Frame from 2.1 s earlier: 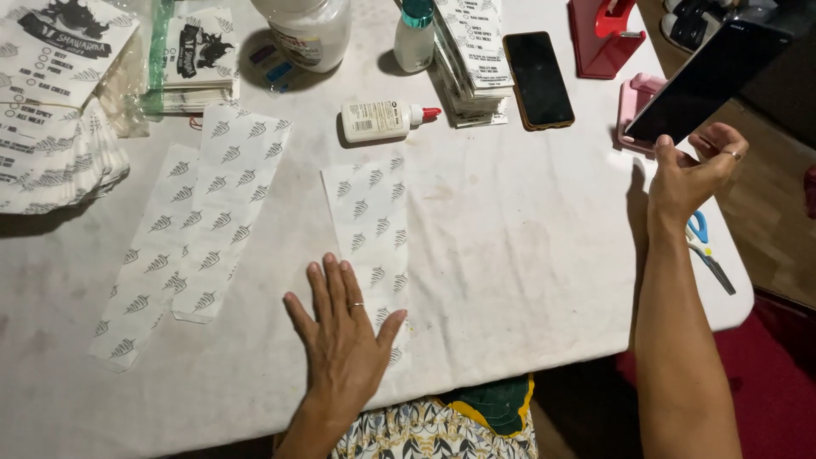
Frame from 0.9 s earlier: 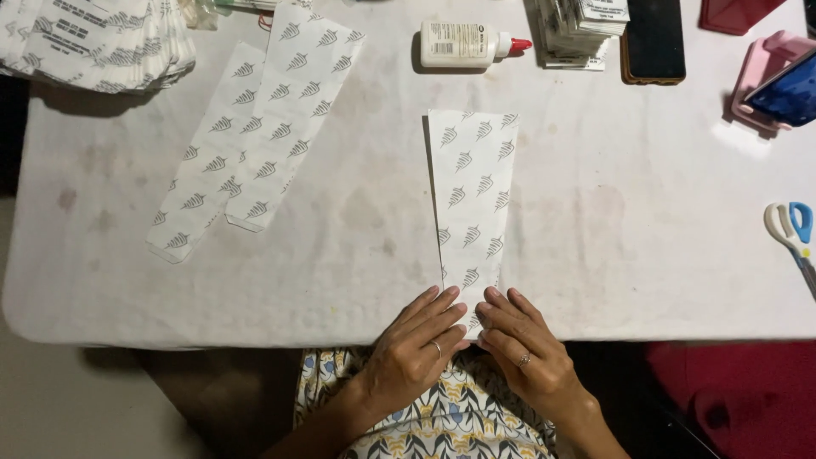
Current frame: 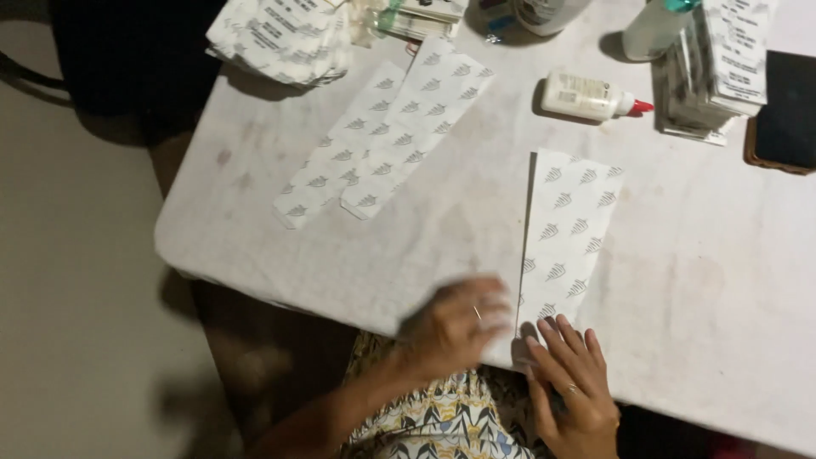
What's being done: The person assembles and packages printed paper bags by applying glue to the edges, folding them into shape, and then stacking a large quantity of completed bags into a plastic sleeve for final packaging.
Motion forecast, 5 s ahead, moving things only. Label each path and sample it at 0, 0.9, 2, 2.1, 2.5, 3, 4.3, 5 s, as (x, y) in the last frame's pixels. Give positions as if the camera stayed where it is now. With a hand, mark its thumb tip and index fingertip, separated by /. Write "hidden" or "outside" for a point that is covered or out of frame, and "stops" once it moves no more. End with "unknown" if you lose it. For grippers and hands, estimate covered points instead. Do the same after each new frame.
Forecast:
white leaf-print paper bag: (564, 249) (671, 262) (671, 262) (671, 262) (671, 262) (671, 262) (671, 262) (686, 273)
white leaf-print paper bag: (411, 130) (541, 239) (559, 257) (559, 257) (557, 258) (570, 257) (591, 255) (591, 255)
white leaf-print paper bag: (338, 149) (456, 239) (459, 241) (459, 241) (459, 241) (497, 243) (522, 250) (515, 246)
left hand: (508, 324)/(508, 320) (533, 345)/(525, 271) (528, 367)/(530, 359) (524, 366)/(531, 358) (516, 353)/(528, 349) (492, 334)/(503, 305) (498, 346)/(506, 343) (507, 347)/(538, 330)
right hand: (532, 372)/(532, 340) (518, 372)/(523, 328) (543, 379)/(547, 369) (545, 376)/(548, 367) (551, 365)/(550, 360) (534, 366)/(541, 337) (526, 355)/(526, 357) (595, 367)/(622, 333)

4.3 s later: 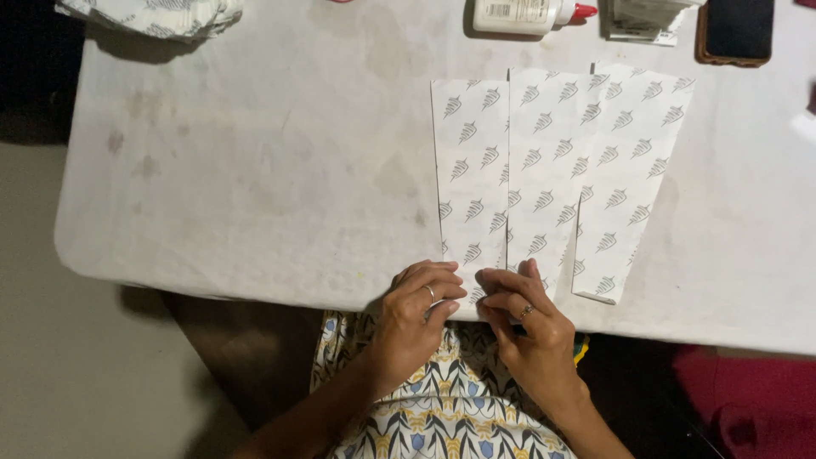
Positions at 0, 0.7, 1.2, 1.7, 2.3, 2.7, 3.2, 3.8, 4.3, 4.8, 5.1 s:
white leaf-print paper bag: (625, 182) (636, 191) (654, 194) (654, 194) (640, 188) (635, 190) (629, 189) stops
white glue bottle with red tip: (523, 13) (523, 13) (523, 13) (535, 7) (733, 322) (697, 332) (695, 329) (678, 326) (726, 343) (687, 332) (721, 339)
left hand: (459, 298)/(465, 294) (468, 298)/(496, 276) (540, 282)/(567, 264) (546, 278)/(573, 265) (589, 304)/(600, 278) (582, 317)/(601, 277) (583, 317)/(599, 276) (589, 318)/(603, 274) (599, 300)/(604, 273) (569, 282)/(605, 272) (541, 264)/(571, 257)
right hand: (486, 303)/(486, 305) (559, 302)/(580, 264) (657, 149)/(662, 132) (561, 17)/outside (701, 329)/(752, 318) (669, 335)/(714, 340) (662, 332)/(714, 337) (649, 331)/(701, 331) (699, 342)/(756, 346) (660, 332)/(714, 335) (697, 342)/(754, 325)

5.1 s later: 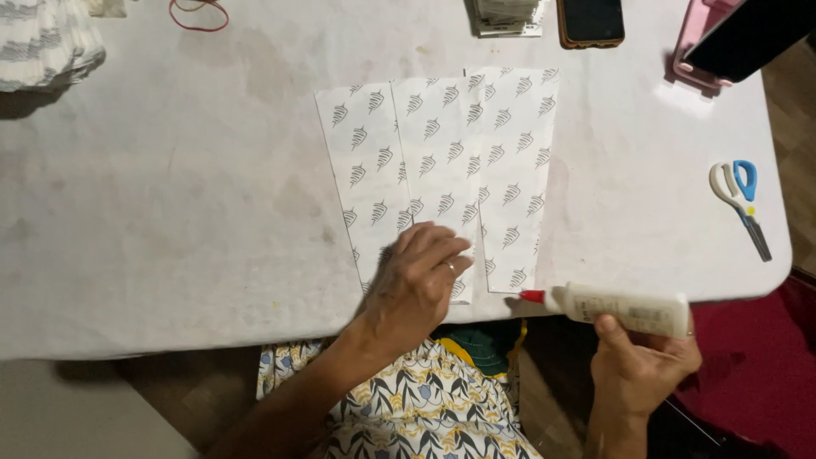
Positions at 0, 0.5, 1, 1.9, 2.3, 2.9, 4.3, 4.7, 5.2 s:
white leaf-print paper bag: (516, 179) (516, 179) (516, 179) (516, 179) (516, 179) (516, 179) (524, 200) stops
white glue bottle with red tip: (617, 309) (508, 301) (543, 309) (478, 301) (468, 300) (461, 307) (634, 258) stops
left hand: (448, 265)/(472, 255) (438, 318)/(454, 276) (447, 301)/(455, 278) (388, 326)/(393, 290) (388, 319)/(391, 289) (361, 303)/(388, 289) (513, 311)/(507, 309) (512, 304)/(509, 304) (499, 302)/(514, 288)
right hand: (598, 315)/(645, 290) (489, 318)/(521, 306) (522, 318)/(560, 315) (464, 319)/(492, 303) (455, 321)/(481, 297) (448, 325)/(472, 305) (542, 318)/(546, 308) (546, 303)/(547, 301) (542, 294)/(556, 289)

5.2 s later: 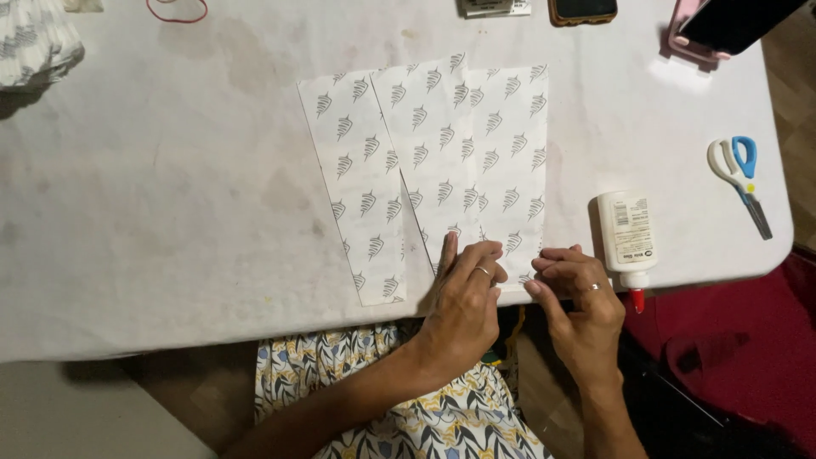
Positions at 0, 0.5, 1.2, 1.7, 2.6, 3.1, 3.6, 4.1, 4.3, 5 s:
white leaf-print paper bag: (433, 170) (433, 170) (441, 186) stops
left hand: (490, 287)/(504, 273) (476, 290)/(509, 271) (451, 308)/(448, 287) (440, 298)/(439, 302) (447, 289)/(443, 278) (454, 291)/(450, 272) (385, 318)/(378, 286) (378, 318)/(371, 311) (374, 307)/(372, 309) (364, 303)/(359, 302)
right hand: (533, 278)/(547, 271) (538, 277)/(541, 274) (476, 307)/(466, 289) (485, 303)/(480, 290) (452, 291)/(473, 273) (491, 285)/(469, 275) (399, 316)/(387, 288) (403, 316)/(398, 306) (400, 309)/(399, 305) (414, 296)/(402, 291)

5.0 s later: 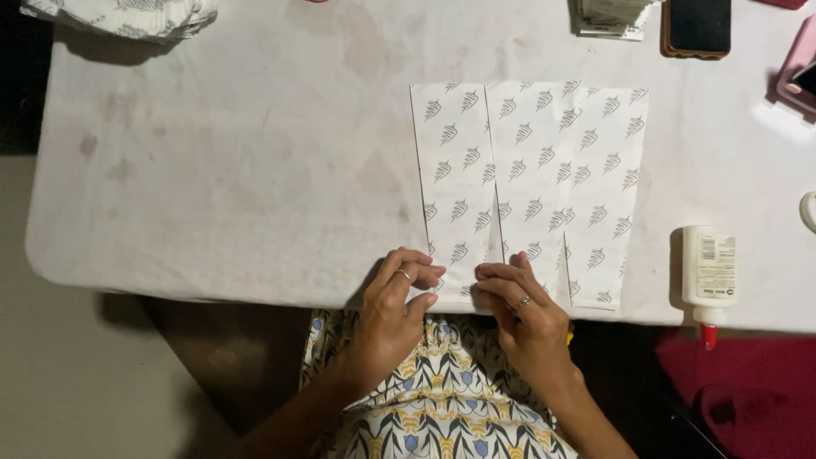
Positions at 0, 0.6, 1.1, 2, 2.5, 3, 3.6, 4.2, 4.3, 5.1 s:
white leaf-print paper bag: (602, 196) (602, 196) (602, 196) (602, 196) (602, 196) (602, 196) (603, 192) (513, 199) (514, 198) hidden
white leaf-print paper bag: (530, 193) (530, 193) (530, 193) (530, 193) (530, 193) (530, 193) (530, 193) (503, 192) (507, 191) (509, 179)
white leaf-print paper bag: (455, 195) (455, 193) (455, 193) (455, 193) (455, 193) (455, 193) (455, 193) (472, 198) (472, 197) hidden
round green cloth with yellow trim: hidden (531, 333) (543, 332) (353, 256) (359, 262) (351, 249) (289, 230) stops
left hand: (433, 291)/(432, 289) (495, 333)/(507, 330) (520, 330)/(516, 349) (354, 274)/(330, 273) (309, 258)/(316, 271) (313, 252)/(321, 253) (352, 226)/(315, 241) (501, 259)/(478, 214) (501, 258)/(478, 215) (495, 235)/(458, 189)
right hand: (488, 293)/(479, 285) (520, 341)/(542, 319) (541, 329)/(550, 340) (375, 269)/(376, 263) (406, 254)/(396, 262) (387, 251)/(384, 245) (575, 212)/(638, 193) (511, 240)/(571, 168) (509, 247)/(560, 164) (512, 220)/(535, 196)

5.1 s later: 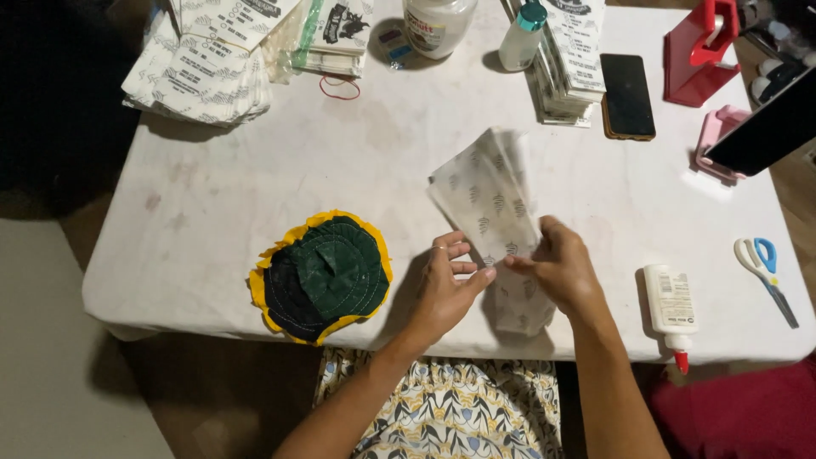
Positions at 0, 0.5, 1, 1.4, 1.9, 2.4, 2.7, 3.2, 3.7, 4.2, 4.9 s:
white leaf-print paper bag: (500, 229) (472, 197) (461, 191) (495, 174) (492, 171) (498, 172) (500, 172) outside (575, 33) (572, 34) (590, 20)
left hand: (492, 272)/(458, 238) (490, 195)/(472, 217) (470, 193)/(469, 173) (437, 171)/(414, 150) (439, 176)/(443, 142) (447, 168)/(447, 141) (444, 154)/(445, 124) (537, 84)/(531, 74) (572, 57)/(548, 81) (560, 79)/(548, 85) (570, 87)/(563, 95)
right hand: (505, 264)/(522, 244) (506, 255)/(504, 208) (521, 259)/(543, 202) (568, 207)/(570, 203) (547, 212)/(581, 173) (587, 201)/(596, 178) (584, 206)/(584, 190) (675, 26)/(689, 17) (620, 45)/(610, 73) (577, 55)/(595, 95) (581, 76)/(616, 60)

